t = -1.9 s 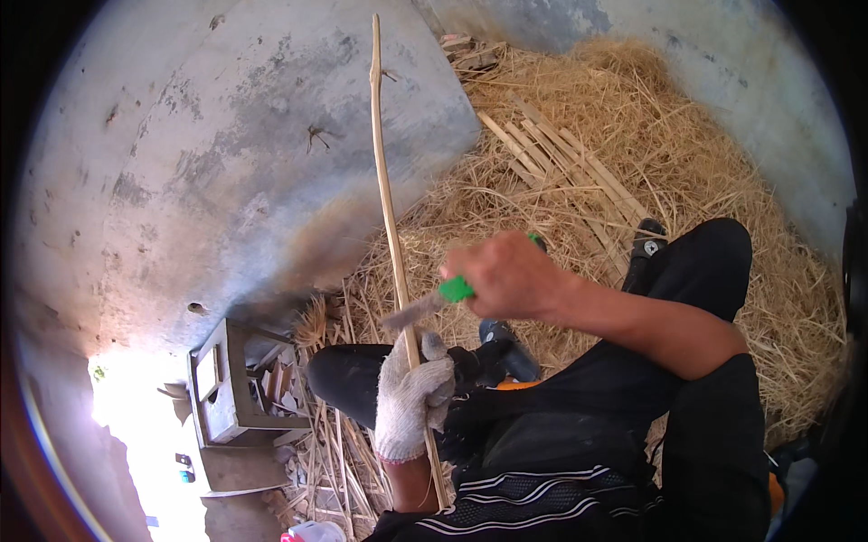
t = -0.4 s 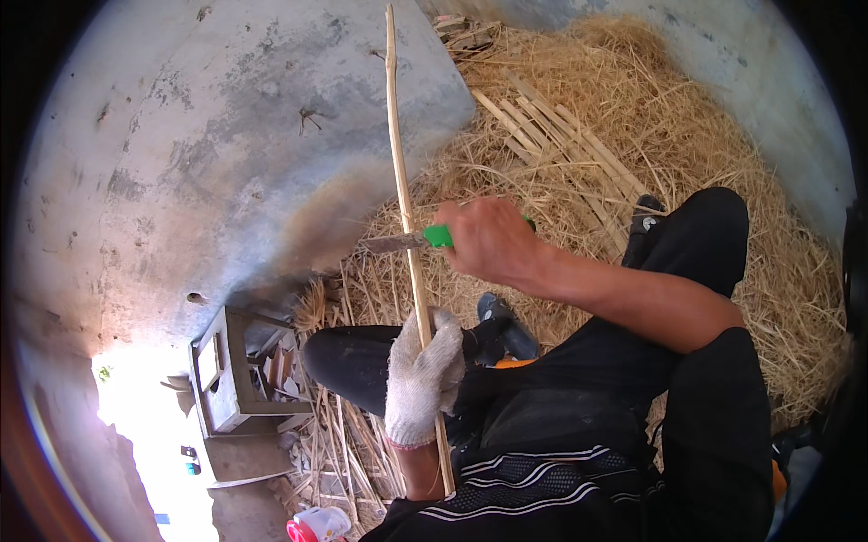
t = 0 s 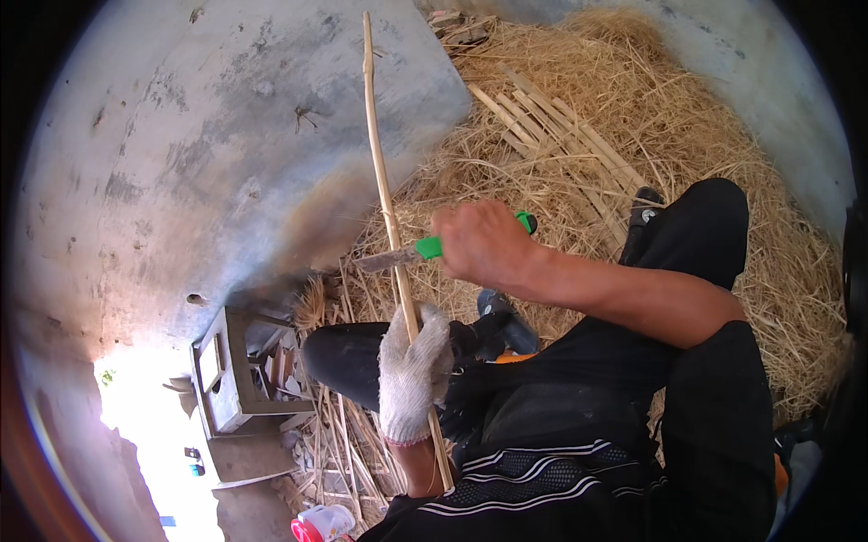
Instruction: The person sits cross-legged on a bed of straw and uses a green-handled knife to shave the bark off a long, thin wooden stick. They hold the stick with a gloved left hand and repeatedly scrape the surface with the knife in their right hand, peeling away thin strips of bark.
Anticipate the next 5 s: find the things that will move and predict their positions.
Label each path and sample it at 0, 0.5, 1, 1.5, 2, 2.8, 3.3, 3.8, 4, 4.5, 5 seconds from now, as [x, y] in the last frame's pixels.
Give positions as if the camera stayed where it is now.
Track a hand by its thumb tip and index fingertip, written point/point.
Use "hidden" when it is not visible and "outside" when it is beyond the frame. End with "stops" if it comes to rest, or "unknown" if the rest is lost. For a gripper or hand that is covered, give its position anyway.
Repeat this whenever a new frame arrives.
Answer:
long thin wooden stick: [397, 252] [443, 259] [410, 250] [401, 248] [397, 256] [388, 245] [443, 251] [398, 250] [438, 253] [406, 251] [397, 257]
green-handled knife: [431, 248] [470, 121] [446, 247] [447, 264] [440, 257] [466, 175] [461, 137] [440, 256] [451, 172] [436, 221] [425, 260]
left hand: [438, 316]/[436, 316] [479, 326]/[474, 332] [451, 321]/[447, 325] [444, 321]/[443, 325] [439, 317]/[438, 321] [430, 308]/[431, 313] [477, 331]/[473, 336] [443, 320]/[440, 325] [472, 332]/[468, 338] [445, 321]/[443, 327] [433, 313]/[433, 317]
right hand: [441, 239]/[458, 235] [478, 129]/[502, 136] [454, 234]/[469, 232] [452, 254]/[456, 246] [449, 249]/[455, 238] [460, 182]/[470, 186] [470, 142]/[487, 150] [444, 245]/[454, 239] [454, 179]/[472, 179] [443, 209]/[457, 212] [439, 253]/[456, 254]

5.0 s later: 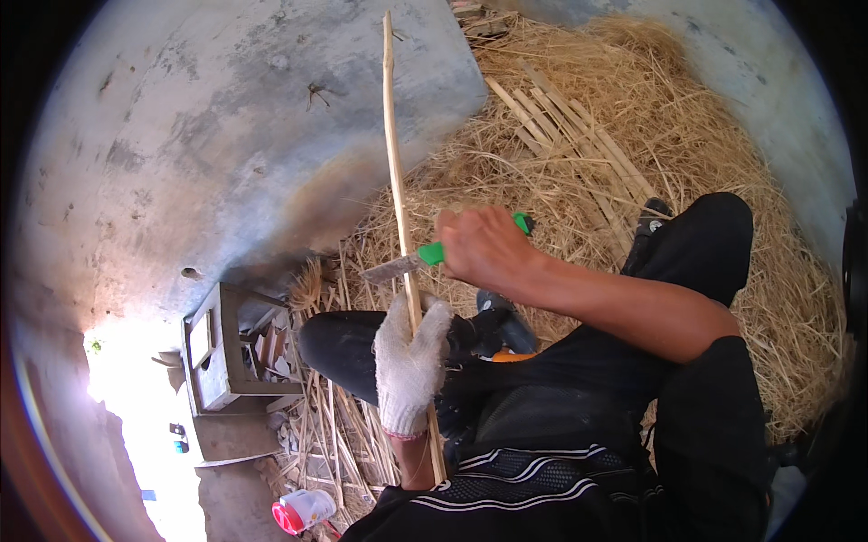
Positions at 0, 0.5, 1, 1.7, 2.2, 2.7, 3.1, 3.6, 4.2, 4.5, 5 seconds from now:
long thin wooden stick: [406, 248] [426, 231] [410, 245] [448, 250] [448, 239] [361, 243] [389, 249] [270, 192] [351, 81] [405, 111] [438, 125]
green-handled knife: [433, 253] [460, 210] [441, 262] [473, 139] [507, 92] [423, 243] [439, 127] [464, 40] [488, 103] [473, 152] [482, 163]
left hand: [439, 309]/[438, 313] [462, 309]/[459, 315] [447, 315]/[446, 320] [480, 330]/[475, 339] [485, 351]/[476, 359] [396, 300]/[401, 299] [446, 340]/[436, 341] [304, 241]/[325, 243] [389, 164]/[412, 147] [383, 177]/[437, 189] [418, 195]/[466, 214]
right hand: [447, 247]/[465, 249] [455, 206]/[464, 201] [450, 249]/[468, 248] [489, 150]/[502, 158] [516, 108]/[531, 120] [433, 253]/[431, 234] [449, 137]/[457, 133] [463, 57]/[448, 24] [484, 124]/[464, 91] [469, 181]/[482, 148] [479, 175]/[506, 153]

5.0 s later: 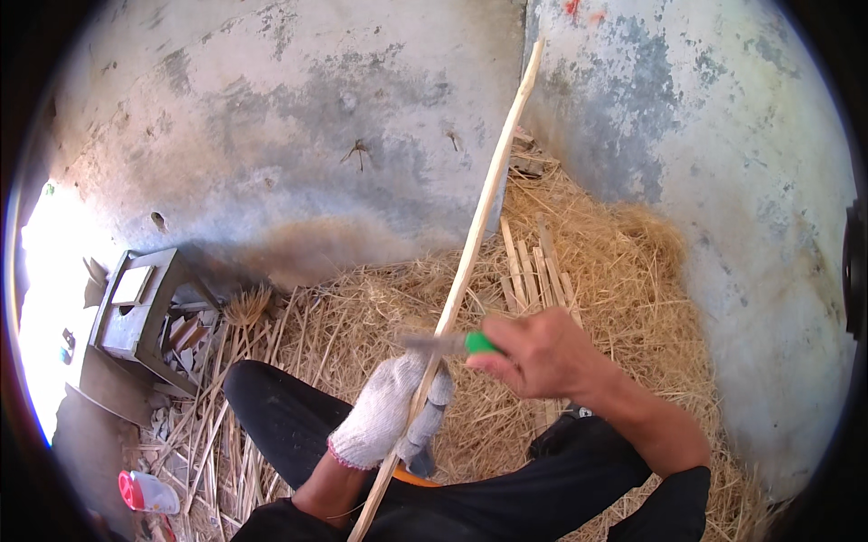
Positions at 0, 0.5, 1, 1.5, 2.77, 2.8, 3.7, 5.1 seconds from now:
long thin wooden stick: [458, 287] [437, 305] [443, 315] [420, 342] [431, 344] [429, 344] [409, 341] [407, 348]
green-handled knife: [477, 343] [533, 214] [456, 350] [493, 301] [453, 355] [453, 352] [444, 348] [445, 365]
left hand: [411, 339]/[441, 373] [394, 343]/[417, 392] [396, 360]/[416, 404] [384, 381]/[402, 430] [386, 391]/[409, 439] [387, 389]/[410, 438] [381, 388]/[398, 427] [379, 403]/[402, 428]
right hand: [471, 355]/[499, 340] [521, 233]/[535, 234] [444, 367]/[477, 353] [481, 314]/[507, 314] [437, 368]/[469, 354] [439, 363]/[471, 349] [427, 363]/[461, 343] [434, 382]/[467, 363]

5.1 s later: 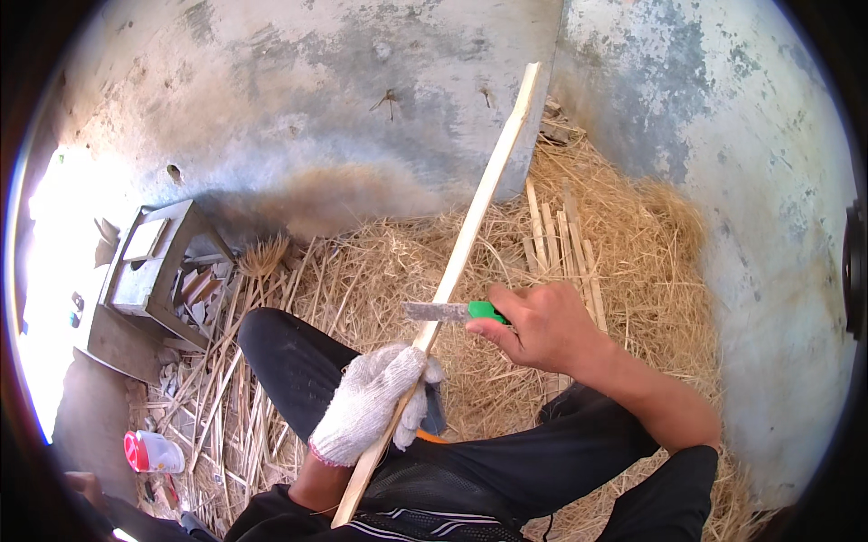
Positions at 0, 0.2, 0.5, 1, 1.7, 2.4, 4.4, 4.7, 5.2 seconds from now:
long thin wooden stick: [445, 291] [443, 278] [441, 270] [435, 260] [392, 252] [450, 253] [450, 251] [444, 244] [485, 247]
green-handled knife: [481, 312] [467, 330] [477, 299] [571, 196] [518, 272] [465, 341] [518, 219] [470, 343] [601, 182]
left hand: [412, 349]/[432, 377] [409, 342]/[432, 369] [406, 340]/[426, 370] [405, 339]/[423, 345] [369, 403]/[380, 348] [419, 359]/[443, 345] [385, 343]/[433, 377] [382, 352]/[424, 359] [417, 352]/[454, 382]
right hand: [470, 328]/[502, 312] [456, 349]/[495, 329] [457, 320]/[507, 297] [562, 203]/[567, 223] [494, 293]/[527, 283] [443, 367]/[485, 336] [519, 231]/[530, 251] [456, 362]/[495, 329] [580, 199]/[583, 216]

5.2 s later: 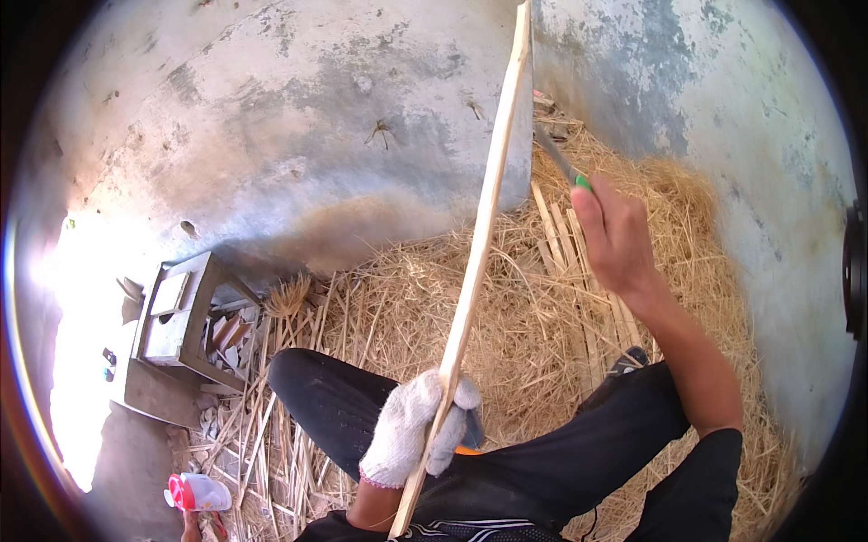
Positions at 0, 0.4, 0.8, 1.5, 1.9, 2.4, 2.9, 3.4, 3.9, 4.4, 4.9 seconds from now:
long thin wooden stick: [476, 267] [455, 267] [437, 269] [455, 267] [460, 267] [457, 263] [438, 257] [527, 270] [432, 272] [422, 277] [413, 283]
green-handled knife: [580, 182] [478, 331] [511, 191] [488, 288] [590, 163] [491, 290] [477, 265] [538, 143] [513, 255] [456, 346] [448, 343]
left hand: [425, 375]/[465, 399] [426, 367]/[449, 380] [419, 367]/[438, 372] [431, 373]/[445, 374] [432, 389]/[445, 379] [429, 392]/[440, 380] [413, 372]/[439, 378] [456, 409]/[479, 413] [418, 359]/[440, 355] [410, 363]/[416, 336] [403, 370]/[412, 340]
right hand: [560, 204]/[571, 218] [467, 358]/[499, 326] [493, 207]/[523, 211] [473, 309]/[499, 278] [584, 167]/[582, 187] [473, 317]/[503, 293] [458, 283]/[492, 273] [541, 156]/[550, 189] [498, 275]/[523, 272] [443, 368]/[474, 339] [427, 370]/[468, 337]

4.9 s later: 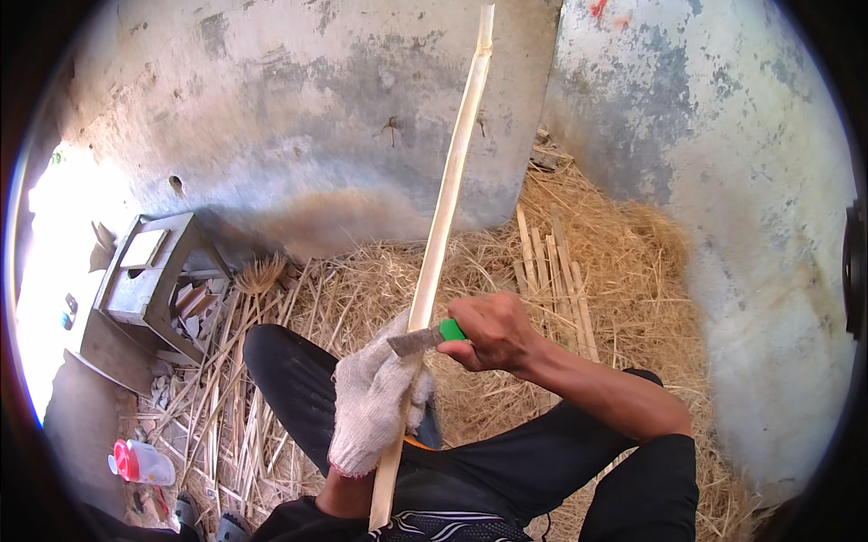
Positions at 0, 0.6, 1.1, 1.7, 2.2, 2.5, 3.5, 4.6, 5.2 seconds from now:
long thin wooden stick: [431, 268] [463, 271] [450, 271] [475, 281] [473, 281] [515, 270] [475, 268] [445, 284] [415, 277]
green-handled knife: [450, 331] [512, 246] [469, 306] [504, 268] [533, 202] [610, 165] [498, 297] [461, 337] [443, 287]
left hand: [412, 348]/[419, 323] [434, 349]/[438, 319] [421, 350]/[428, 325] [449, 351]/[449, 324] [441, 367]/[444, 336] [456, 370]/[461, 342] [455, 359]/[450, 372] [422, 374]/[421, 397] [405, 355]/[406, 379]
right hand: [431, 353]/[466, 329] [493, 260]/[505, 265] [448, 320]/[477, 307] [493, 277]/[511, 274] [521, 211]/[527, 230] [608, 173]/[597, 208] [474, 313]/[489, 297] [448, 359]/[482, 335] [436, 290]/[472, 284]

